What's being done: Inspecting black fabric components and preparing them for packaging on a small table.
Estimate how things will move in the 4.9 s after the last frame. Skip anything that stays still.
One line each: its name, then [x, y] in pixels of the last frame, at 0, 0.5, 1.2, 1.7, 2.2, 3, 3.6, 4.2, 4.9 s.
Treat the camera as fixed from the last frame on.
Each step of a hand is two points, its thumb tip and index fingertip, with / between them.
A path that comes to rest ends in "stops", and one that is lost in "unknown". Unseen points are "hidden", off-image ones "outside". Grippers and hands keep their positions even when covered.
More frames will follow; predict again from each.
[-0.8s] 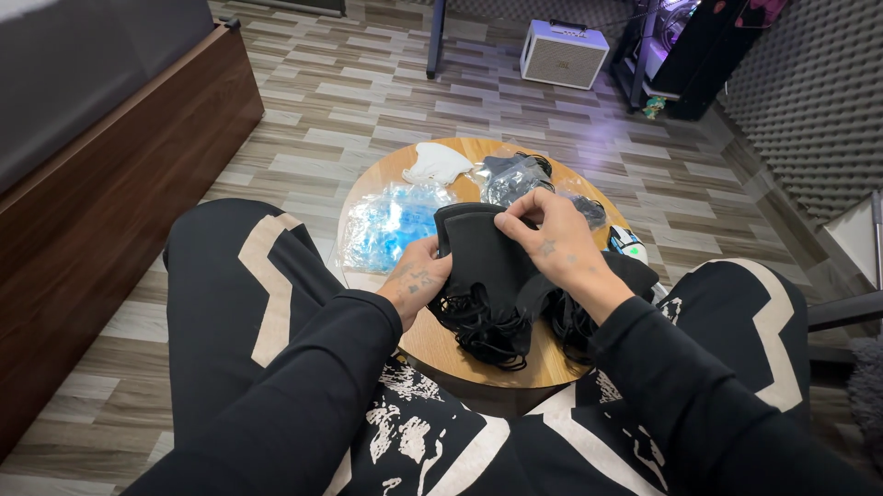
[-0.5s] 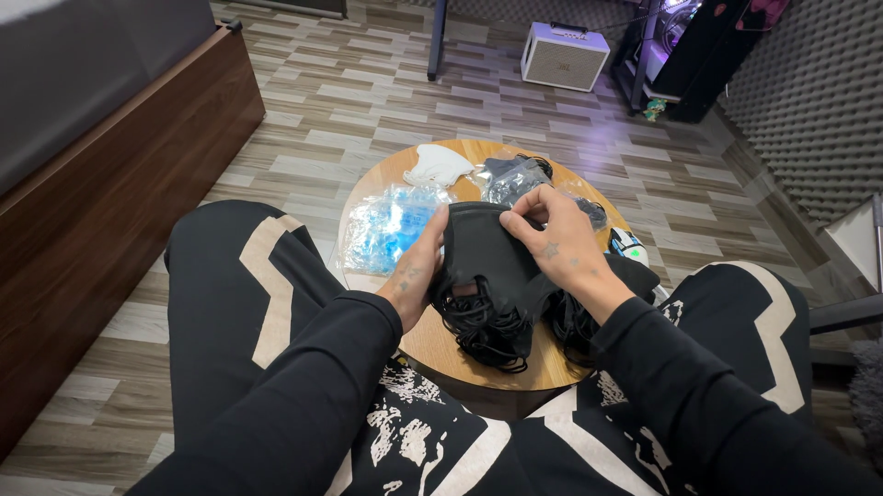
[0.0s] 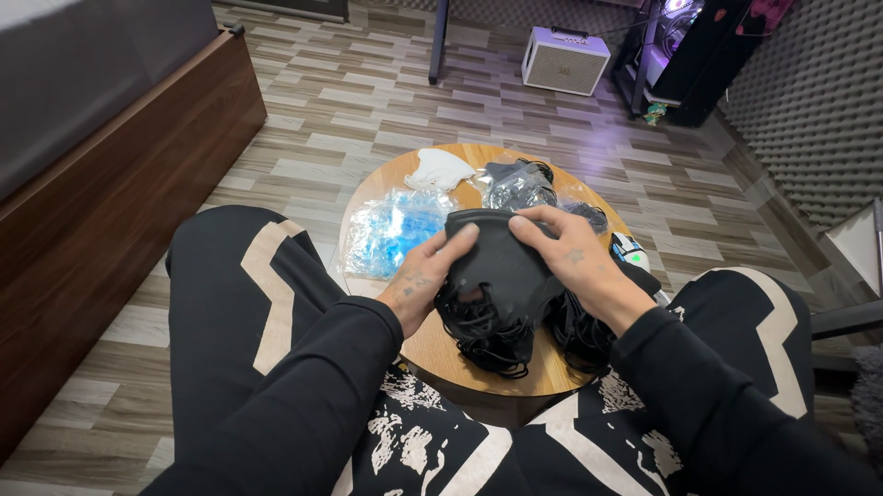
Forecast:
stack of black face masks: [494, 259] [492, 266] [492, 259] [443, 234] [447, 236] [455, 235] [486, 259] [497, 268] [502, 264]
single black face mask: hidden hidden hidden [509, 275] [512, 278] [513, 296] [499, 263] hidden hidden
left hand: [479, 229]/[475, 226] [454, 219]/[467, 218] [497, 256]/[495, 262] [441, 232]/[434, 241] [445, 237]/[436, 240] [457, 239]/[448, 246] [471, 203]/[477, 238] [469, 225]/[471, 218] [470, 248]/[465, 233]
right hand: [512, 221]/[507, 218] [513, 233]/[500, 246] [510, 217]/[500, 215] [522, 266]/[534, 251] [517, 272]/[530, 250] [514, 259]/[511, 256] [495, 225]/[505, 216] [512, 235]/[502, 228] [503, 251]/[506, 260]

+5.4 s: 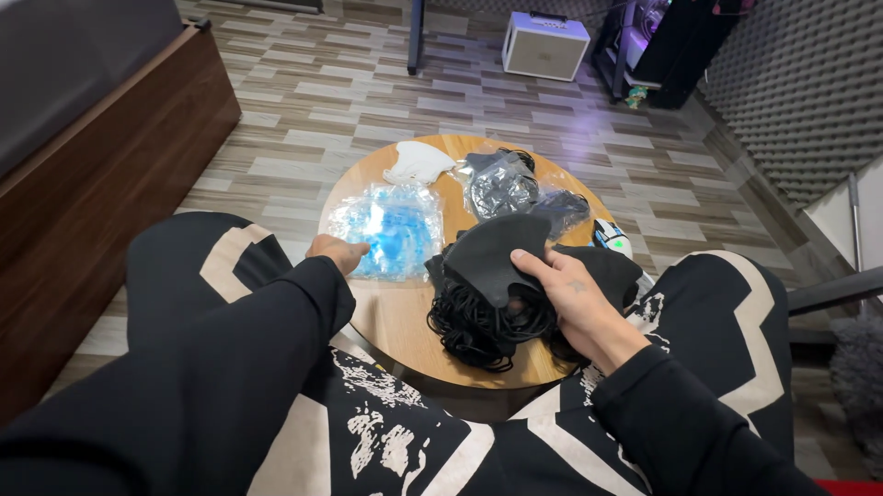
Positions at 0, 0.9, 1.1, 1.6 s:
stack of black face masks: [497, 262] [507, 252] [511, 255] [536, 247]
clear plastic bag with blue print: [388, 231] [411, 208] [424, 244] [439, 290]
left hand: [370, 247]/[342, 256] [415, 192]/[404, 184] [427, 214]/[426, 212] [459, 222]/[448, 222]
right hand: [507, 254]/[507, 259] [515, 235]/[502, 247] [529, 242]/[523, 251] [549, 244]/[550, 225]

